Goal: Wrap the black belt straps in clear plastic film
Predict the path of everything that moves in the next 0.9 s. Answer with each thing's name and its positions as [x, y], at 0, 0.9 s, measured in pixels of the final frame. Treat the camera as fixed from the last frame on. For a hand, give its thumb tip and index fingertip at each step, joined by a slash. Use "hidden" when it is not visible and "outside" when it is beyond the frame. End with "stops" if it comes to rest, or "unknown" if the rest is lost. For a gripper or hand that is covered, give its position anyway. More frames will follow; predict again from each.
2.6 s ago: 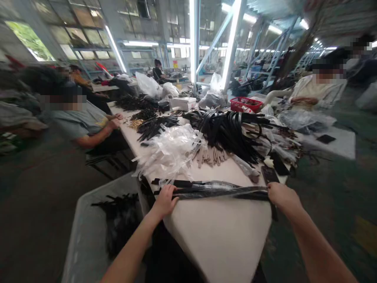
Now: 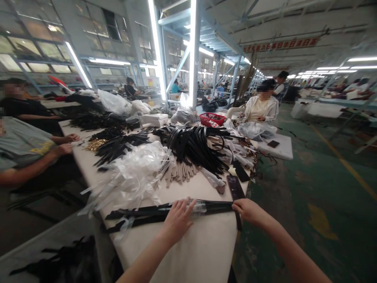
black belt strap in clear film: [184, 211] [173, 210]
left hand: [191, 219]/[197, 203] [152, 228]/[156, 214]
right hand: [233, 206]/[235, 212] [186, 199]/[186, 192]

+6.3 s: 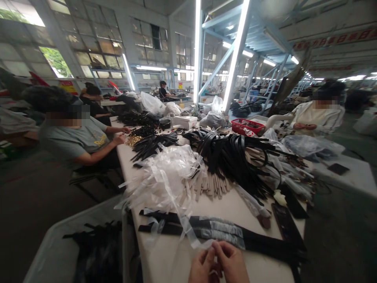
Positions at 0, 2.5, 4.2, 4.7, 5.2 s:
black belt strap: hidden [248, 222] outside outside outside
clear plastic film sleeve: [184, 222] [187, 231] [188, 254] [176, 264] [173, 265]
right hand: [214, 243]/[213, 256] [241, 267]/[236, 281] outside outside outside

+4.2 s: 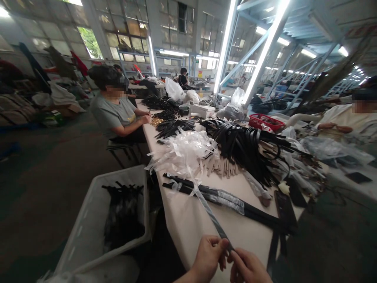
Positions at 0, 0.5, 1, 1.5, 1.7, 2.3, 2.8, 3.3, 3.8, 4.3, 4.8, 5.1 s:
black belt strap: [230, 248] [240, 261] [236, 249] [237, 245] [233, 236] [235, 232] [235, 232] [225, 220] [221, 223] [209, 198] [215, 205] [220, 211]
clear plastic film sleeve: [201, 198] [193, 201] [191, 202] [186, 203] [189, 205] [199, 213] [198, 211] [208, 211] [222, 222] [238, 206] [230, 212] [242, 219]
left hand: [225, 235]/[224, 253] [223, 236]/[225, 256] [232, 259]/[228, 240] [229, 241]/[227, 234] [233, 240]/[230, 236] [227, 232]/[227, 226] [235, 242]/[235, 231] [170, 191]/[167, 192] [174, 195]/[170, 196] [161, 182]/[154, 184] [172, 179]/[165, 178] [237, 230]/[244, 217]
right hand: [234, 254]/[232, 270] [235, 261]/[238, 277] [249, 259]/[253, 274] [242, 247]/[245, 259] [240, 243]/[242, 253] [239, 236]/[242, 246] [240, 235]/[242, 245] [225, 219]/[223, 215] [177, 206]/[178, 199] [215, 200]/[213, 200] [260, 229]/[256, 229] [252, 228]/[252, 230]

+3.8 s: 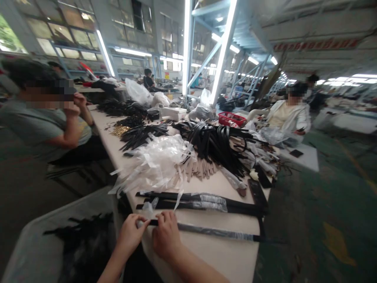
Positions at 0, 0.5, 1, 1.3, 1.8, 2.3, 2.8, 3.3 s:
black belt strap: [209, 231] [193, 209] [200, 214] [206, 219] [212, 201] [206, 207] [202, 206] [202, 206]
clear plastic film sleeve: [209, 231] [221, 210] [216, 216] [227, 220] [223, 202] [213, 205] stops
black belt strap: hidden hidden hidden hidden hidden hidden [214, 146] [225, 157]
clear plastic film sleeve: hidden hidden hidden hidden hidden hidden [183, 178] [187, 191]
left hand: [152, 218]/[147, 221] [130, 211]/[122, 215] [145, 200]/[136, 201] [225, 233]/[229, 218] [213, 203]/[216, 194] [203, 213]/[205, 192] [184, 189]/[182, 191] [191, 186]/[187, 183]
right hand: [158, 231]/[157, 222] [199, 210]/[197, 210] [244, 223]/[240, 224] [237, 226]/[238, 227] [236, 205]/[237, 198] [228, 178]/[227, 173] [225, 162]/[226, 161] [234, 179]/[227, 176]

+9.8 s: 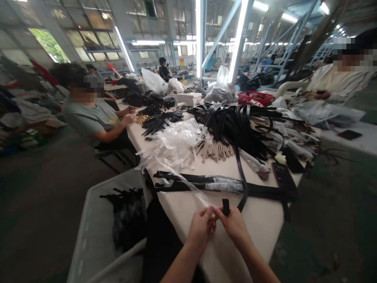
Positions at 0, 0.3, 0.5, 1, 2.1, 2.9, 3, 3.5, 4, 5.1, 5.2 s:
black belt strap: [244, 185] [243, 189] [244, 192] [248, 209] [232, 223] [234, 220] [229, 219] [233, 222] [226, 217] [222, 207] [219, 204]
clear plastic film sleeve: [186, 182] [184, 183] [183, 181] [192, 182] [186, 188] [182, 198] [183, 197] [181, 198] [185, 200] [210, 204] [210, 203]
left hand: [213, 205]/[217, 210] [208, 201]/[207, 204] [205, 196]/[204, 199] [211, 201]/[213, 207] [215, 210]/[217, 222] [223, 213]/[220, 215] [226, 217]/[223, 218] [223, 214]/[219, 215] [225, 219]/[223, 215] [155, 197]/[152, 196] [155, 194]/[149, 195]
right hand: [213, 203]/[213, 216] [219, 207]/[218, 213] [223, 212]/[223, 221] [218, 212]/[218, 213] [229, 222]/[230, 233] [235, 224]/[236, 233] [235, 225]/[237, 233] [238, 225]/[239, 234] [234, 220]/[238, 230] [171, 212]/[169, 204] [160, 208]/[159, 200]

